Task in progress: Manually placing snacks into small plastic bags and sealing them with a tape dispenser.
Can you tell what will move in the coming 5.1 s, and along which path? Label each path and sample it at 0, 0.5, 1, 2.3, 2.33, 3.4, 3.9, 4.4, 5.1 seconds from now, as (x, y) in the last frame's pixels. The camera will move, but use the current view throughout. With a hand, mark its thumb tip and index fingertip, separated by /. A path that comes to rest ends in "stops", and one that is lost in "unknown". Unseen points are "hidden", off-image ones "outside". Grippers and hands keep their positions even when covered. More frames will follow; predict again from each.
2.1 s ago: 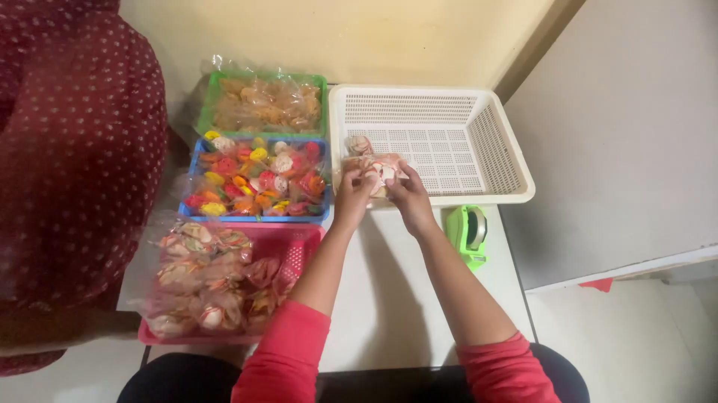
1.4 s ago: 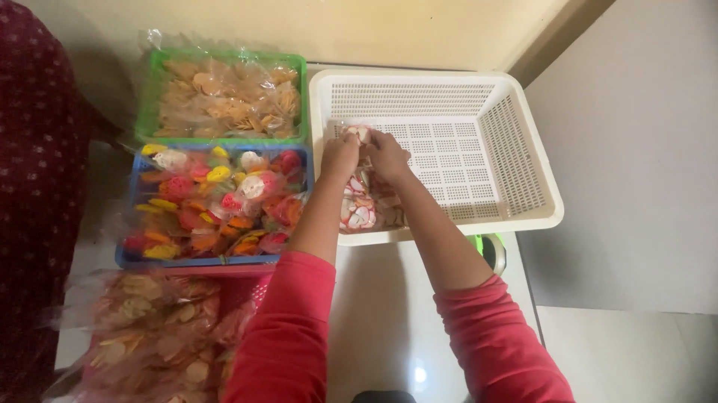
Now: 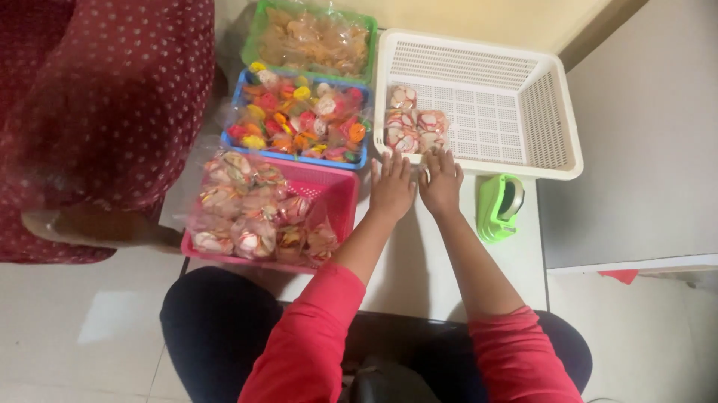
small clear bag of red-rimmed white crackers: (322, 237) (322, 237) (322, 237) (325, 243) (325, 242) (375, 184) (402, 217) (405, 218) (401, 226)
left hand: (413, 183)/(407, 161) (331, 181)/(332, 179) (311, 210)/(304, 180) (315, 204)/(306, 188) (315, 204)/(306, 188) (360, 160)/(356, 157) (394, 195)/(391, 193) (405, 189)/(403, 185) (396, 205)/(394, 202)
right hand: (421, 171)/(427, 153) (373, 195)/(371, 187) (327, 210)/(337, 204) (341, 207)/(343, 205) (341, 208)/(342, 205) (399, 173)/(400, 173) (430, 199)/(431, 202) (401, 226)/(409, 200) (406, 211)/(404, 211)

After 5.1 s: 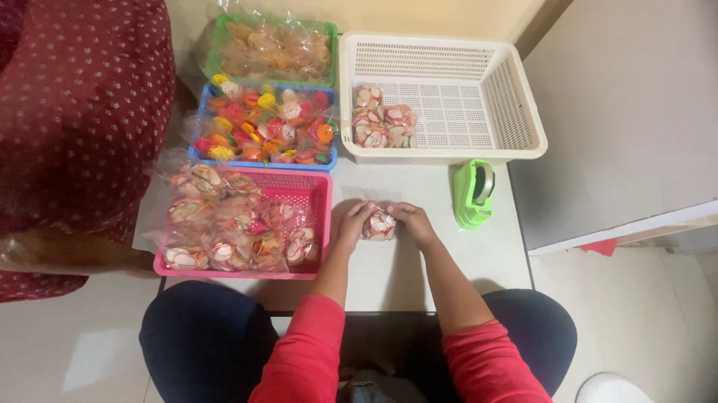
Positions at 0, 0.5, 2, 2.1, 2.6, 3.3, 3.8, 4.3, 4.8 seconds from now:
left hand: (373, 204)/(372, 202) (372, 202)/(373, 203) (374, 214)/(371, 209) (374, 214)/(371, 210) (378, 214)/(373, 212) (383, 220)/(377, 213) (384, 209)/(380, 206) stops

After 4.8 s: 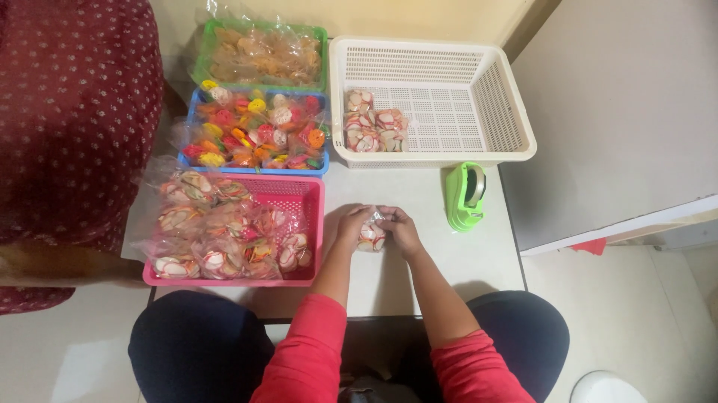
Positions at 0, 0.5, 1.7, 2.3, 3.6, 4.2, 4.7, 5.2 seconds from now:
left hand: (376, 210)/(374, 208) (374, 219)/(368, 213) (371, 223)/(371, 214) (371, 222)/(371, 215) (368, 220)/(367, 210) (371, 211)/(364, 211) stops

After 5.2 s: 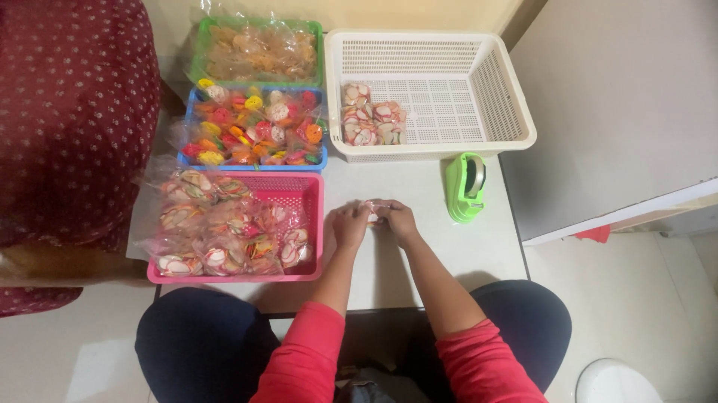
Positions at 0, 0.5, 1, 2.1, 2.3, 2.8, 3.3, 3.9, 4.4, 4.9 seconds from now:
strip of clear tape: hidden hidden hidden (477, 204) (475, 207) (388, 198) (379, 203) hidden hidden hidden
right hand: (376, 210)/(376, 205) (380, 205)/(379, 201) (450, 188)/(447, 184) (476, 213)/(485, 215) (473, 209)/(478, 209) (394, 196)/(391, 196) (383, 206)/(403, 189) (379, 212)/(394, 206) (376, 207)/(397, 203) (374, 207)/(389, 199)

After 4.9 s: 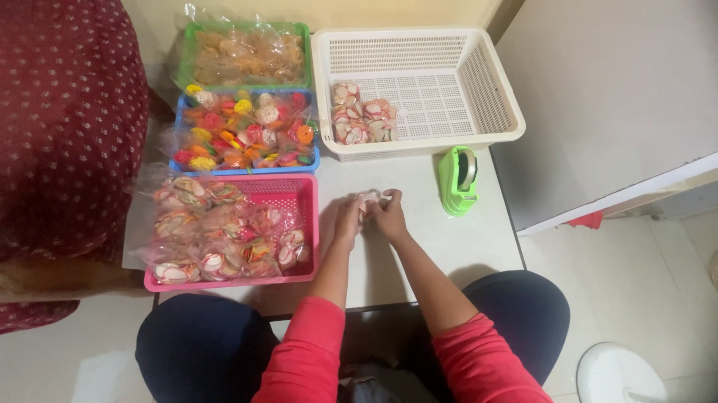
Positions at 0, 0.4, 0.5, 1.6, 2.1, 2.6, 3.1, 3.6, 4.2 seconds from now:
left hand: (364, 194)/(363, 201) (362, 200)/(354, 199) (365, 200)/(352, 196) (361, 199)/(353, 201) (378, 214)/(356, 204) (368, 206)/(350, 203) (368, 207)/(349, 199) (360, 196)/(352, 200) (343, 191)/(343, 200)
right hand: (368, 203)/(382, 194) (364, 206)/(371, 191) (366, 209)/(371, 191) (373, 200)/(369, 200) (374, 206)/(371, 206) (375, 204)/(372, 201) (366, 218)/(367, 201) (382, 200)/(378, 203) (367, 213)/(372, 206)

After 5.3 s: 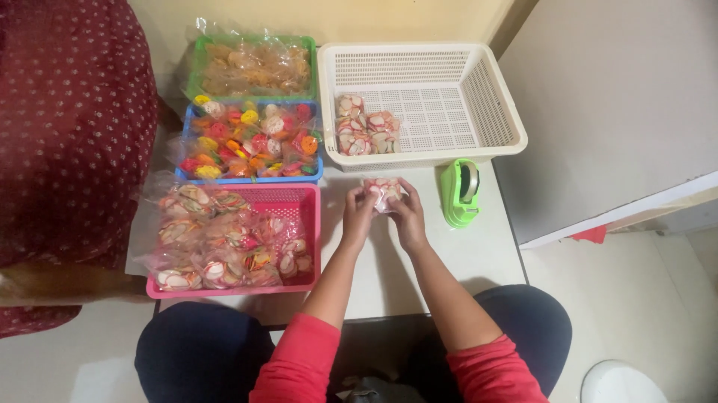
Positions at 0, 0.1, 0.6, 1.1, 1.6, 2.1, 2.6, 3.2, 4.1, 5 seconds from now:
small clear bag of red-rimmed white crackers: (384, 195) (387, 175) (385, 104) (378, 109) (373, 110) stops
small clear bag of red-rimmed white crackers: (294, 259) (294, 259) (294, 259) (294, 259) (294, 259) (294, 259) (294, 259) (294, 259) (289, 256) (339, 212)
left hand: (379, 188)/(366, 188) (383, 168)/(369, 167) (367, 104)/(361, 98) (368, 115)/(365, 108) (370, 121)/(364, 107) (386, 151)/(376, 138) (358, 201)/(354, 183) (287, 215)/(285, 211) (288, 226)/(284, 216) (319, 187)/(313, 184)
right hand: (389, 197)/(400, 178) (391, 176)/(402, 157) (390, 106)/(402, 93) (381, 109)/(385, 104) (383, 96)/(387, 103) (392, 127)/(398, 125) (376, 184)/(380, 168) (300, 226)/(298, 221) (302, 228)/(294, 211) (354, 188)/(355, 184)

